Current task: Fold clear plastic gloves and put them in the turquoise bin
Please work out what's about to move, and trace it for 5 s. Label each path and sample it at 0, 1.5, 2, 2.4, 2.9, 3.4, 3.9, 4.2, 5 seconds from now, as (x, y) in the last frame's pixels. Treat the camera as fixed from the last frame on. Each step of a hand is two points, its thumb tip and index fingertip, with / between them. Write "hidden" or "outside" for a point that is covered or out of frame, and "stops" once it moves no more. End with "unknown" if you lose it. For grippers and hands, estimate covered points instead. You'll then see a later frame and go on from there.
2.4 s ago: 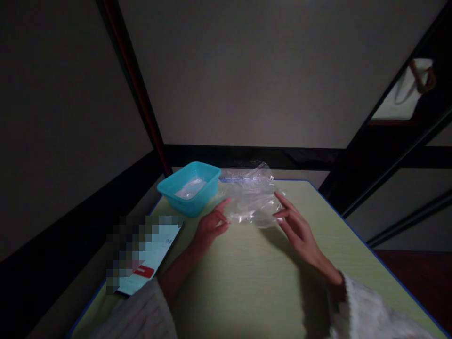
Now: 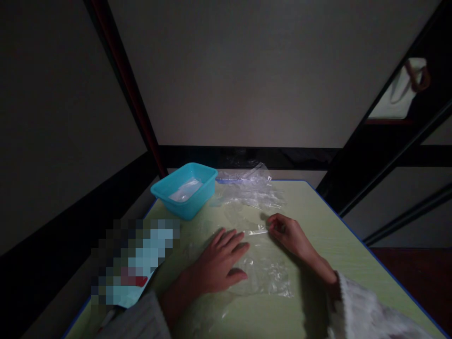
clear plastic glove: (244, 264) (241, 269) (240, 267) (239, 271) (238, 271) (238, 274) (239, 261) (238, 262) (239, 251)
left hand: (246, 276)/(251, 247) (222, 228)/(230, 221) (224, 223)/(220, 221) (220, 232)/(227, 226) (231, 238)/(235, 237) (230, 246)/(238, 240) (229, 246)/(239, 232) (230, 243)/(240, 237) (236, 257)/(241, 262)
right hand: (271, 229)/(267, 225) (267, 231)/(263, 228) (268, 232)/(263, 228) (276, 235)/(264, 229) (266, 243)/(250, 235) (255, 250)/(247, 235) (260, 238)/(252, 224) (256, 245)/(251, 244) (230, 293)/(238, 295)

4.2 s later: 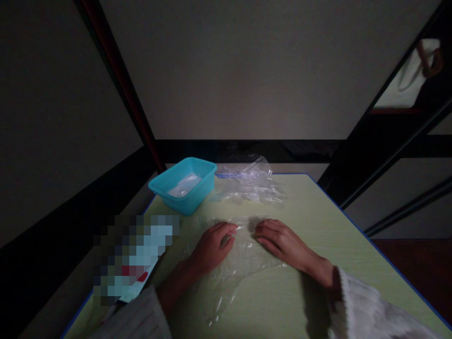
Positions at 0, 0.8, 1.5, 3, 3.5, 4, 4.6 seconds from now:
clear plastic glove: (239, 256) (239, 245) (239, 252) (240, 249) (248, 254) (245, 262) (244, 274)
left hand: (231, 238)/(240, 231) (237, 252)/(242, 257) (237, 273)/(241, 236) (245, 272)/(238, 227) (223, 236)/(226, 215) (221, 233)/(226, 213) (221, 232)/(226, 212)
right hand: (257, 240)/(252, 238) (231, 287)/(239, 288) (243, 259)/(238, 265) (254, 262)/(250, 222) (263, 241)/(257, 223) (263, 270)/(251, 269) (259, 243)/(244, 234)

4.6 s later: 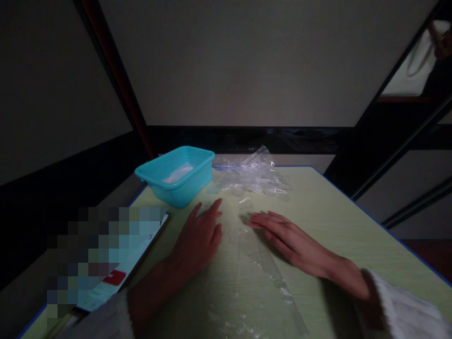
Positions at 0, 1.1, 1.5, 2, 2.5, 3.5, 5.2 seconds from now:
clear plastic glove: (247, 273) (244, 255) (244, 255) (244, 255) (244, 255) (244, 255) (253, 257)
left hand: (218, 225)/(224, 202) outside/(282, 282) outside/(290, 298) (269, 337)/(291, 307) outside/(291, 307) outside/(294, 310) (232, 234)/(237, 234)
right hand: (264, 237)/(246, 226) (275, 221)/(260, 212) (255, 231)/(239, 216) (250, 222)/(240, 204) (250, 212)/(240, 202) (238, 217)/(226, 200) unknown

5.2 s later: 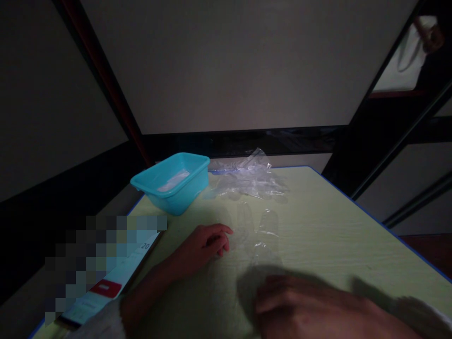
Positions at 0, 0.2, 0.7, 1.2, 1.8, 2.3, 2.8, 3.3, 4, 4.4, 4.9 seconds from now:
clear plastic glove: (247, 264) (246, 264) (248, 233) (249, 225) (247, 227) (245, 227) (247, 229) (248, 230) stops
left hand: (227, 240)/(234, 239) (228, 238)/(234, 239) (220, 227)/(227, 251) (231, 231)/(223, 240) (225, 229)/(220, 219) (221, 230)/(213, 207) (223, 239)/(212, 205) (245, 270)/(246, 232) (247, 282)/(248, 237) (247, 283)/(247, 237) (234, 256)/(240, 243)

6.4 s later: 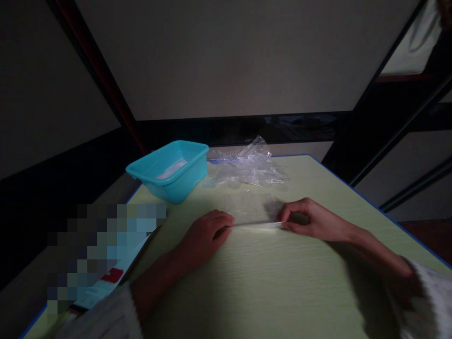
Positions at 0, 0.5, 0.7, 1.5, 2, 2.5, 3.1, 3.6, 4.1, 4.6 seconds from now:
clear plastic glove: (253, 212) (253, 211) (253, 211) (254, 213) (262, 221) (251, 247) (250, 242) stops
left hand: (228, 228)/(235, 230) (228, 226)/(232, 233) (228, 225)/(232, 232) (225, 217)/(230, 219) (228, 216)/(225, 218) (226, 217)/(219, 220) (227, 219)/(221, 222) (227, 220)/(221, 222) (226, 219)/(220, 221) (225, 218)/(221, 218)
right hand: (280, 225)/(284, 230) (287, 232)/(284, 230) (284, 244)/(282, 233) (281, 220)/(286, 226) (294, 208)/(300, 210) (268, 216)/(279, 215) (272, 213)/(272, 209) (272, 213)/(273, 211) (271, 210)/(275, 210) (271, 204)/(273, 206)

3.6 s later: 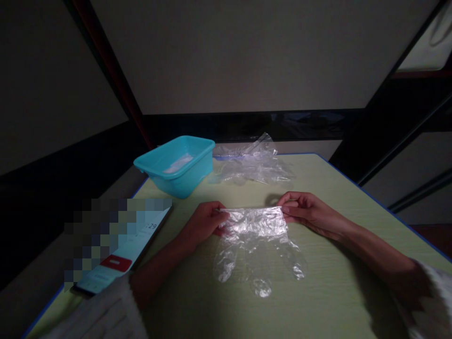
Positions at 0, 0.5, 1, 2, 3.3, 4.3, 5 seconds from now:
clear plastic glove: (256, 239) (255, 238) (255, 236) (257, 240) (256, 241) (255, 254) (257, 250)
left hand: (233, 216)/(227, 217) (232, 215)/(226, 216) (231, 213)/(227, 213) (249, 241)/(248, 214) (223, 209)/(224, 190) (220, 203)/(220, 183) (221, 204)/(222, 187)

